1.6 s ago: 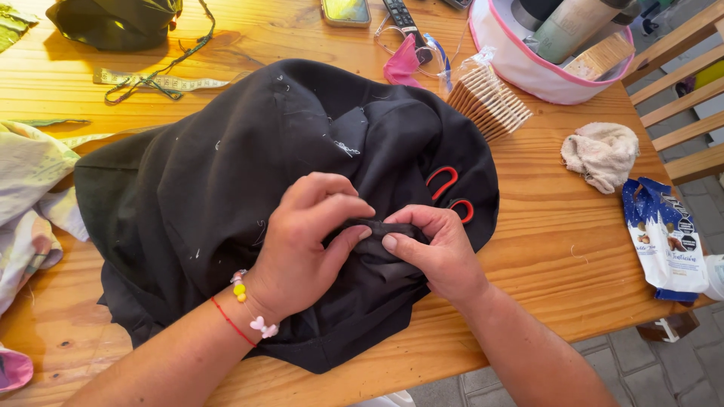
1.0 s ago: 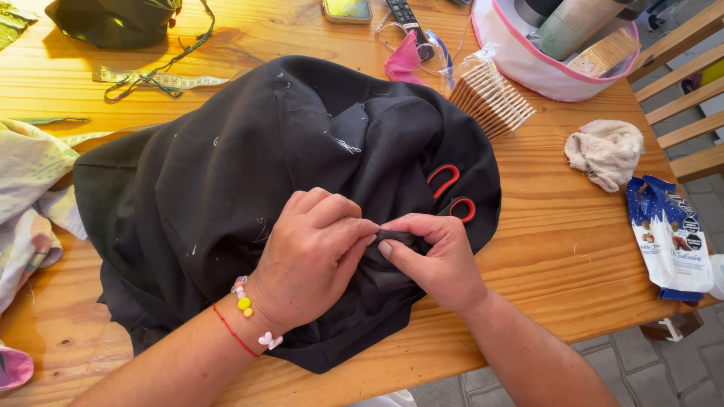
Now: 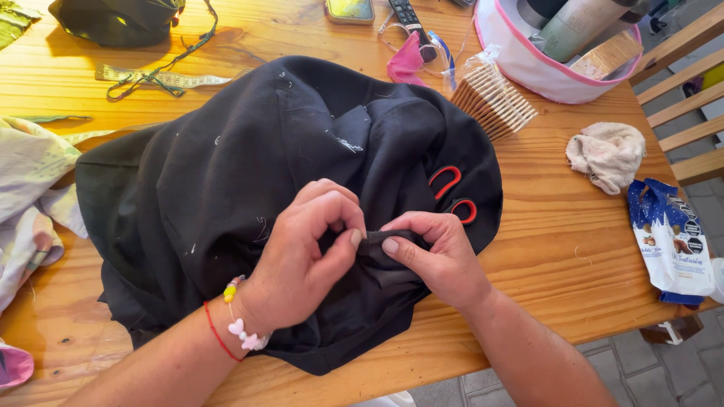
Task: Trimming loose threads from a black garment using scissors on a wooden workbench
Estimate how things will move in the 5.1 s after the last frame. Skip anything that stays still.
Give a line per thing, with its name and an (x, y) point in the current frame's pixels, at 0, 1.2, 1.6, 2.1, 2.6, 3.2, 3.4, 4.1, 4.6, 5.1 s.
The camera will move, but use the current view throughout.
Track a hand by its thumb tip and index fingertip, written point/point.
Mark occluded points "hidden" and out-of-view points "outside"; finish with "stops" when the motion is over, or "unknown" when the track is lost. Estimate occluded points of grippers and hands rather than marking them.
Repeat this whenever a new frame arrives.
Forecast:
left hand: (358, 230)/(358, 237) (342, 235)/(352, 231) (348, 253)/(364, 268) (331, 227)/(323, 246) (354, 218)/(369, 220) (376, 233)/(370, 240) (371, 230)/(357, 246) (387, 250)/(377, 258) (371, 231)/(357, 227) (373, 247)/(366, 251)
right hand: (382, 243)/(377, 241) (383, 246)/(382, 247) (382, 248)/(379, 247) (419, 233)/(419, 239) (353, 295)/(347, 266) (375, 243)/(379, 257) (395, 227)/(409, 265) (385, 247)/(393, 255) (393, 231)/(395, 249) (390, 233)/(396, 254)

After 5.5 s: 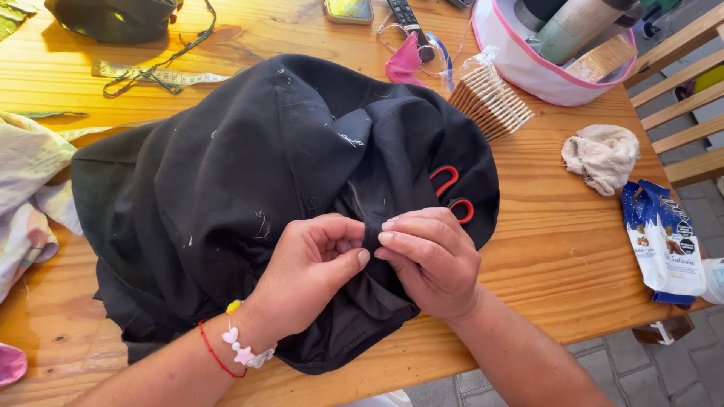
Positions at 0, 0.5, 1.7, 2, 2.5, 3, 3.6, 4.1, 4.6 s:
black garment: (288, 193) (288, 193) (288, 194) (288, 194) (289, 196) (289, 195) (284, 194) (271, 188) (283, 194)
red and black handled scissors: (445, 196) (445, 196) (445, 196) (445, 196) (445, 196) (445, 196) (414, 228) (579, 154) (379, 208)
left hand: (369, 255)/(371, 246) (373, 261)/(384, 250) (374, 271)/(382, 244) (375, 270)/(387, 246) (362, 271)/(389, 266) (366, 264)/(374, 267) (251, 165)/(258, 163) (338, 207)/(342, 200) (338, 241)/(360, 233)
right hand: (380, 248)/(384, 240) (396, 248)/(378, 246) (400, 254)/(395, 260) (397, 258)/(397, 260) (394, 241)/(377, 245) (445, 205)/(434, 216) (420, 249)/(414, 214) (556, 150)/(565, 156) (353, 217)/(344, 215)

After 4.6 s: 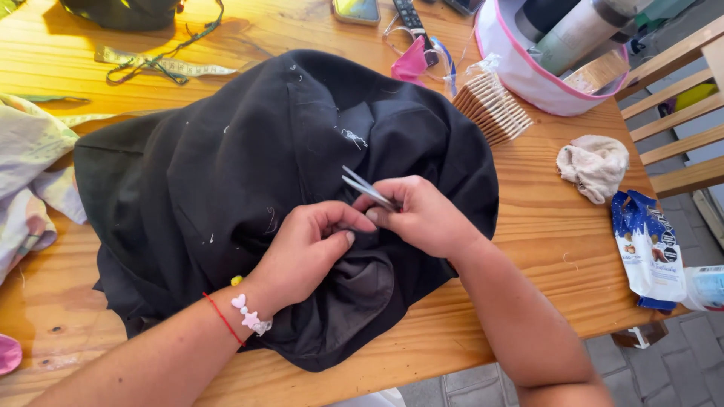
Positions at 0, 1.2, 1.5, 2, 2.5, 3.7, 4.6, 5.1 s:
red and black handled scissors: (393, 207) (427, 211) (440, 219) (444, 222) (446, 223) (443, 225) (444, 226) (440, 221)
left hand: (347, 238)/(369, 231) (359, 219)/(364, 209) (360, 219)/(366, 214) (360, 220)/(366, 216) (359, 220)/(365, 216) (355, 220)/(362, 214) stops
right hand: (361, 216)/(352, 213) (392, 216)/(398, 232) (375, 223)/(396, 230) (374, 221)/(404, 230) (373, 222)/(401, 230) (373, 224)/(401, 228) (371, 225)/(399, 232) (378, 218)/(399, 225)

